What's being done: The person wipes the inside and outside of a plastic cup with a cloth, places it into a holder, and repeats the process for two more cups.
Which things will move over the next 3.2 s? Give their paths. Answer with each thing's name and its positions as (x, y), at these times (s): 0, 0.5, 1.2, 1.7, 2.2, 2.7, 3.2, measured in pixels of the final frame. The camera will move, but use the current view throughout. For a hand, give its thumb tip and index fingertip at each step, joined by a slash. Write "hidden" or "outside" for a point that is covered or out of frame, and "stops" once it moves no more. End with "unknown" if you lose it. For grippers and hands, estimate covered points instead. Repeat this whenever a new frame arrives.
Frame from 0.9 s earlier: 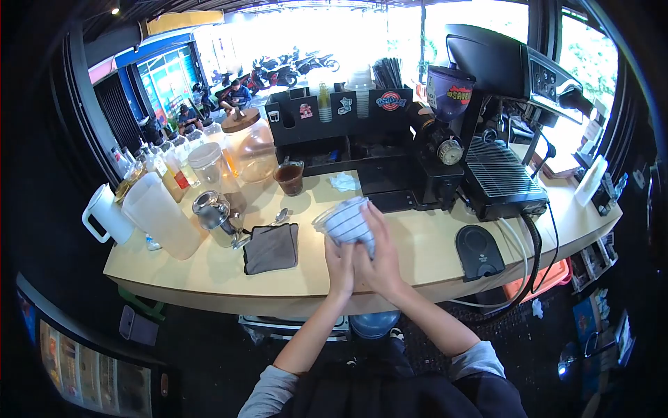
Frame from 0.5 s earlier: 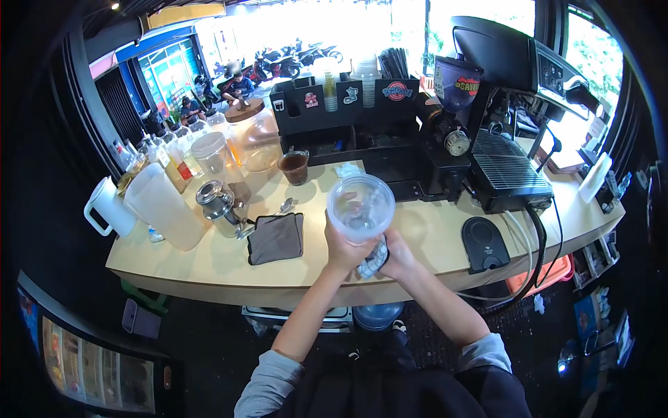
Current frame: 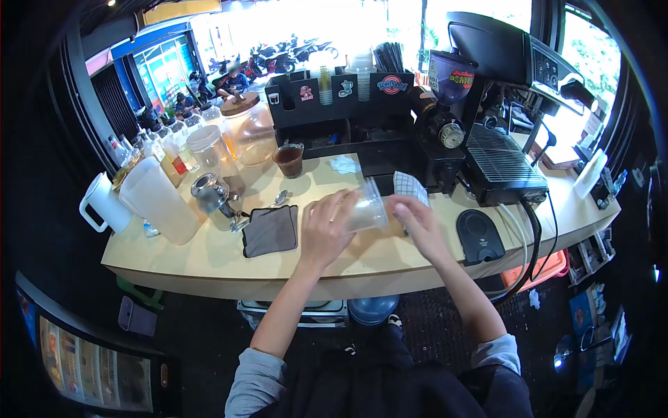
clear plastic cup with yellow logo: (360, 209) (360, 218) (353, 216) (344, 207) (332, 158) (312, 32) (321, 57)
left hand: (353, 228)/(355, 195) (357, 244)/(337, 204) (350, 242)/(329, 202) (337, 233)/(316, 191) (325, 174)/(303, 150) (307, 24)/(283, 12) (323, 52)/(315, 40)
right hand: (399, 209)/(397, 199) (395, 225)/(385, 219) (386, 227)/(377, 217) (379, 216)/(370, 212) (364, 167)/(356, 163) (341, 45)/(349, 33) (323, 44)/(322, 30)

